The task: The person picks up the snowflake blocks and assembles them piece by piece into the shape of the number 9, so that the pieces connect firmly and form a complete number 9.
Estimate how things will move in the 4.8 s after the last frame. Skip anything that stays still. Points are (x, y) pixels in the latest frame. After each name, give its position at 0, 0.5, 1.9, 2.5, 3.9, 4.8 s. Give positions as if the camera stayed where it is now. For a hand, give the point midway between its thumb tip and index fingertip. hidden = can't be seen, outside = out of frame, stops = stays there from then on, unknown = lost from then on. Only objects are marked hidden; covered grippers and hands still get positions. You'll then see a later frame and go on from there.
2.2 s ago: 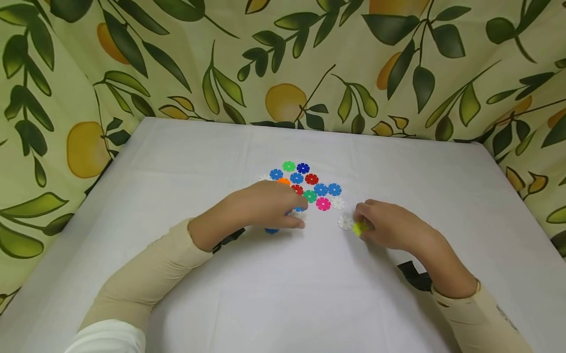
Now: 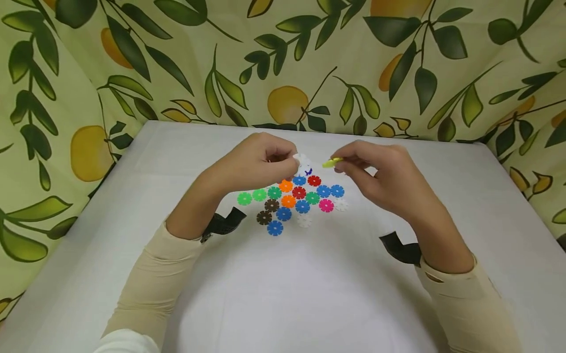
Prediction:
white snowflake block: (302, 163) (302, 164) (298, 166) (292, 165) (291, 168) (291, 170)
yellow snowflake block: (332, 162) (317, 159) (306, 165) (305, 152) (304, 160) (304, 165)
pink snowflake block: (326, 205) (326, 205) (326, 205) (323, 205) (326, 154) (321, 163)
right hand: (340, 169) (327, 160) (313, 169) (328, 210) (334, 148) (327, 158)

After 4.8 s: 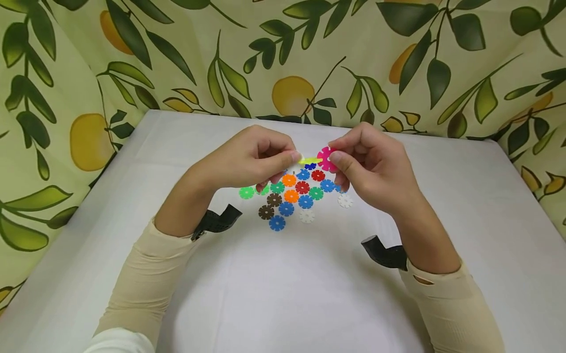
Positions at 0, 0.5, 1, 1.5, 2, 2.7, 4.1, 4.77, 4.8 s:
white snowflake block: (296, 166) (296, 167) (297, 168) (301, 167) (289, 167) (279, 158) hidden hidden hidden
yellow snowflake block: (310, 161) (310, 163) (310, 163) (315, 158) (299, 154) hidden hidden hidden hidden
pink snowflake block: (328, 159) (326, 162) (327, 159) (329, 150) (309, 143) (298, 130) (307, 143) stops
blue snowflake block: (305, 202) (305, 202) (305, 202) (305, 202) (305, 202) (299, 199) (322, 147) (316, 144) (317, 144)
left hand: (295, 167) (294, 168) (298, 168) (305, 162) (305, 145) (296, 129) (309, 140) stops
right hand: (335, 154) (335, 157) (334, 153) (334, 145) (323, 147) (299, 204) (328, 145) (322, 144) (322, 143)

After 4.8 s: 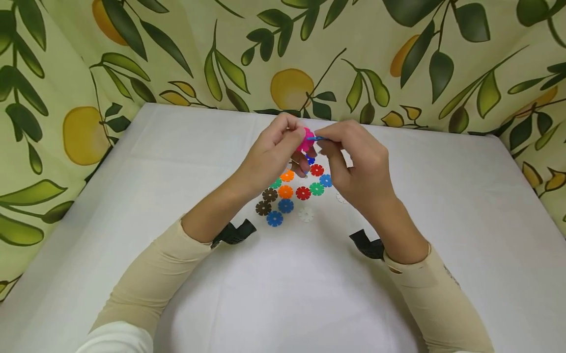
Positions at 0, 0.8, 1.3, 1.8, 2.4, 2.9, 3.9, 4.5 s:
pink snowflake block: (306, 140) (292, 134) (289, 129) (288, 130) (291, 138) (287, 140) stops
white snowflake block: hidden (342, 197) (338, 193) (340, 140) (332, 145) (323, 149) (318, 147) (316, 130)
left hand: (308, 133) (318, 129) (319, 131) (318, 131) (318, 141) (313, 142) (314, 142) (310, 130)
right hand: (321, 138) (347, 197) (345, 198) (346, 134) (338, 137) (327, 142) (321, 141) (308, 219)

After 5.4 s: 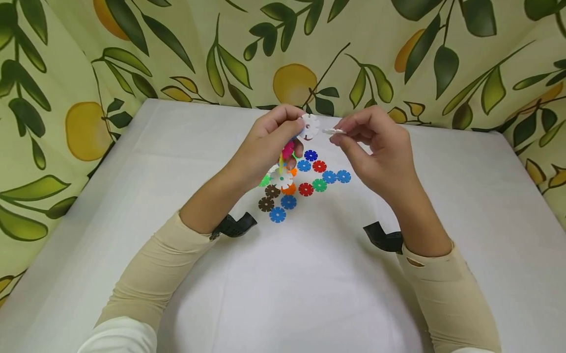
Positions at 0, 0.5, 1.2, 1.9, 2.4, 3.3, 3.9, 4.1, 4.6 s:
white snowflake block: (281, 178) (286, 183) (287, 191) (314, 193) (311, 188) (303, 196) (299, 202) (303, 201) (303, 204)
yellow snowflake block: (281, 163) (285, 170) (289, 181) (308, 183) (301, 179) (294, 181) (290, 188) (295, 190) (296, 193)
pink snowflake block: (288, 150) (289, 155) (295, 162) (301, 169) (294, 167) (285, 166) (285, 171) (291, 179) (290, 184)
blue snowflake block: hidden hidden hidden (303, 157) (298, 155) (289, 152) hidden hidden hidden
white snowflake block: (309, 126) (309, 128) (313, 138) (310, 146) (295, 132) (297, 139) (293, 135) (299, 146) (298, 148)
white snowflake block: (333, 131) (326, 133) (322, 142) (323, 136) (319, 126) (315, 120) (324, 134) (323, 143) (319, 146)
red snowflake block: (306, 189) (306, 189) (306, 189) (306, 189) (310, 188) (314, 187) (342, 136) (343, 135) (335, 139)
left hand: (309, 122) (308, 126) (314, 134) (323, 131) (321, 129) (318, 123) (321, 135) (330, 143) (331, 151)
right hand: (343, 134) (338, 134) (334, 139) (331, 134) (331, 141) (311, 198) (348, 132) (348, 130) (344, 135)

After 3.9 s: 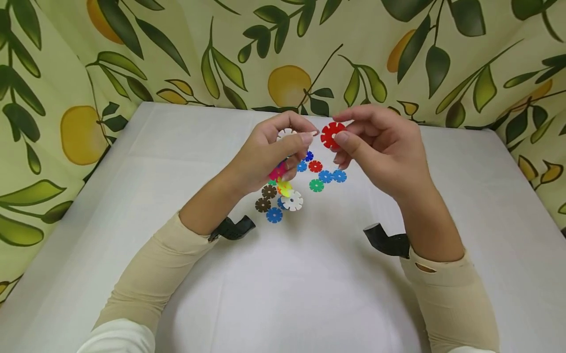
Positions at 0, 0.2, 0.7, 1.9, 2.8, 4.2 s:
white snowflake block: (293, 201) (297, 200) (297, 203) (295, 187) (301, 191) (301, 213)
yellow snowflake block: (284, 187) (289, 190) (290, 192) (284, 179) (288, 185) (290, 206)
pink snowflake block: (279, 171) (285, 179) (284, 183) (273, 167) (274, 176) (277, 195)
white snowflake block: (286, 135) (292, 145) (292, 148) (280, 144) hidden hidden
white snowflake block: (314, 133) (314, 142) (310, 144) hidden hidden hidden
red snowflake block: (333, 135) (335, 134) (327, 139) (302, 124) (288, 119) (299, 143)
green snowflake block: (317, 185) (317, 185) (317, 185) (316, 185) (311, 154) (308, 145)
left hand: (314, 135) (323, 142) (324, 150) (300, 120) (292, 116) (302, 138)
right hand: (340, 131) (340, 129) (336, 135) (319, 190) (316, 160) (319, 147)

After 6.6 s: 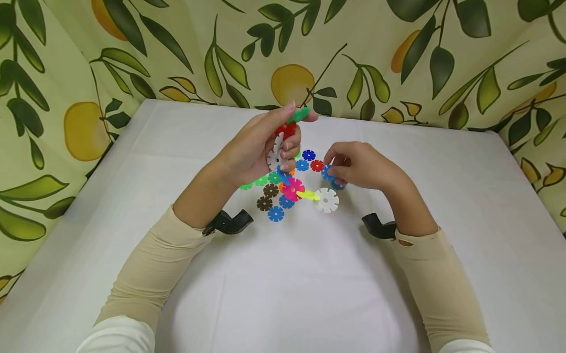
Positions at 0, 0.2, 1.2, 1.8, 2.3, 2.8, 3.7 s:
white snowflake block: (326, 200) (322, 197) (304, 184) (302, 189) (303, 191) (310, 193) (325, 197)
yellow snowflake block: (309, 195) (300, 181) (293, 183) (289, 187) (289, 188) (294, 176) (305, 199)
pink snowflake block: (294, 189) (286, 174) (286, 178) (280, 183) (278, 185) (281, 173) (289, 194)
blue snowflake block: (284, 177) (281, 175) hidden hidden hidden (278, 167) (279, 185)
white snowflake block: (274, 159) hidden hidden hidden hidden (271, 165) (270, 171)
red snowflake block: (287, 129) (289, 130) (294, 139) (293, 144) (293, 146) (278, 129) (280, 144)
green snowflake block: (299, 115) (310, 125) (314, 138) (311, 144) (310, 148) (297, 124) hidden
blue snowflake block: (329, 174) (341, 126) (333, 136) (327, 143) (323, 147) (312, 117) (297, 119)
left hand: (310, 113) (319, 126) (325, 140) (323, 149) (322, 154) (308, 123) (299, 119)
right hand: (332, 167) (348, 122) (341, 128) (336, 136) (332, 139) (340, 164) (338, 177)

